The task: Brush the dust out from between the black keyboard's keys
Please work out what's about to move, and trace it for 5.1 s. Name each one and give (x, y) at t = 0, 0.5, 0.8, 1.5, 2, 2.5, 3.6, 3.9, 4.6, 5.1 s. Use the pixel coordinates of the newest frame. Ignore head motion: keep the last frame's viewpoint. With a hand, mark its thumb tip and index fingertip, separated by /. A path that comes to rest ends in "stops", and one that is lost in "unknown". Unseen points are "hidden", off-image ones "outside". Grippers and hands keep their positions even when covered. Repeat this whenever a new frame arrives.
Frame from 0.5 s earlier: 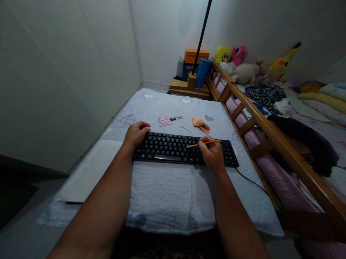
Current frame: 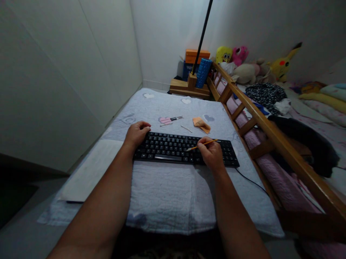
small yellow-handled brush: (202, 145) (200, 142) (201, 145) (199, 145) (198, 142) (197, 143) (194, 145) (195, 145) (193, 145) (190, 146)
right hand: (199, 144)/(199, 148) (197, 142)/(196, 144) (198, 143)/(198, 148) (195, 144)/(195, 147) (195, 142)/(194, 144) (194, 142)/(193, 145) (191, 144)/(189, 146) (192, 144)/(190, 147) (190, 144)/(188, 146) (188, 145)/(186, 148)

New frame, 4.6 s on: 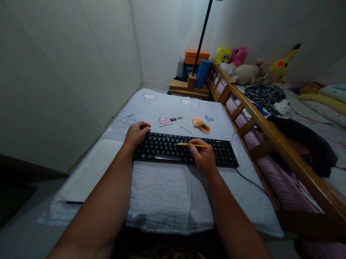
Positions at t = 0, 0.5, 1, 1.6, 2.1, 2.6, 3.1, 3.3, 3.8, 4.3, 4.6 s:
small yellow-handled brush: (192, 145) (190, 147) (189, 144) (191, 148) (192, 149) (192, 148) (193, 149) (190, 145) (194, 150) (196, 148) (195, 153)
right hand: (190, 145)/(188, 147) (187, 146)/(185, 148) (187, 144)/(184, 145) (189, 146)/(187, 150) (189, 148)/(188, 152) (189, 148)/(188, 151) (191, 148)/(190, 152) (188, 145)/(185, 146) (192, 149)/(191, 154) (194, 148)/(192, 153) (195, 151)/(194, 155)

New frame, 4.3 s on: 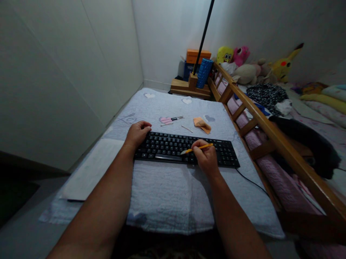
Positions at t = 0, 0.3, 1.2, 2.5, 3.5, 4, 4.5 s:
small yellow-handled brush: (197, 148) (196, 153) (196, 149) (193, 148) (190, 145) (190, 151) (190, 146)
right hand: (195, 148)/(194, 152) (196, 151)/(196, 155) (195, 148)/(193, 152) (190, 147)/(189, 150) (186, 145)/(184, 143) (186, 149)/(186, 154) (186, 146)/(185, 148)

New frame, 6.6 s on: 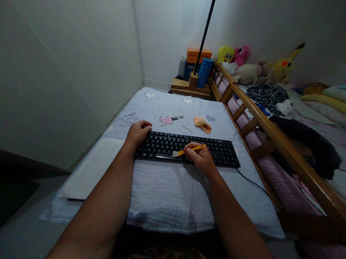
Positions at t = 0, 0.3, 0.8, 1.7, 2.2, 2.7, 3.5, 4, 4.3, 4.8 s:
small yellow-handled brush: (189, 150) (193, 152) (189, 151) (191, 149) (193, 143) (191, 146) (191, 147) (193, 142) (194, 145) (194, 146)
right hand: (186, 150)/(184, 152) (191, 152)/(188, 155) (186, 150)/(185, 153) (188, 148)/(188, 150) (189, 144)/(187, 144) (188, 147)/(185, 148) (188, 145)/(186, 147) (190, 143)/(188, 143) (190, 144)/(188, 146) (190, 144)/(188, 148)

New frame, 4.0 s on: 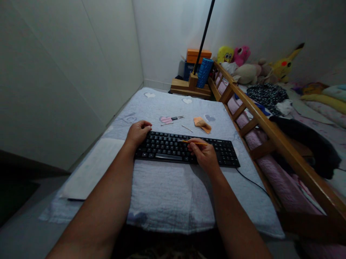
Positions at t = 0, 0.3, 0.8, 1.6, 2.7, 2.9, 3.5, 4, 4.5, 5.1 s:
small yellow-handled brush: (193, 142) (194, 145) (194, 146) (192, 145) (187, 149) (188, 149) (192, 148) stops
right hand: (190, 143)/(188, 143) (190, 144)/(188, 146) (190, 144)/(188, 148) (188, 144)/(186, 146) (183, 150)/(181, 152) (183, 150)/(182, 153) (188, 147)/(187, 151) stops

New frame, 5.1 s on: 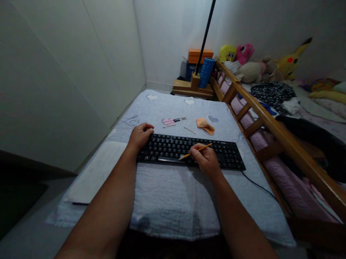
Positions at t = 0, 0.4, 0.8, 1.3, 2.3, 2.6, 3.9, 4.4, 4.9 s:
small yellow-handled brush: (195, 152) (195, 150) (204, 150) (188, 142) (185, 145) (184, 147) (180, 147) (179, 150) (177, 147)
right hand: (191, 150)/(191, 155) (192, 148)/(189, 153) (199, 148)/(197, 152) (184, 141)/(181, 143) (182, 144)/(178, 144) (180, 145)/(177, 149) (176, 145)/(172, 147) (174, 148)/(172, 153) (172, 146)/(169, 144)

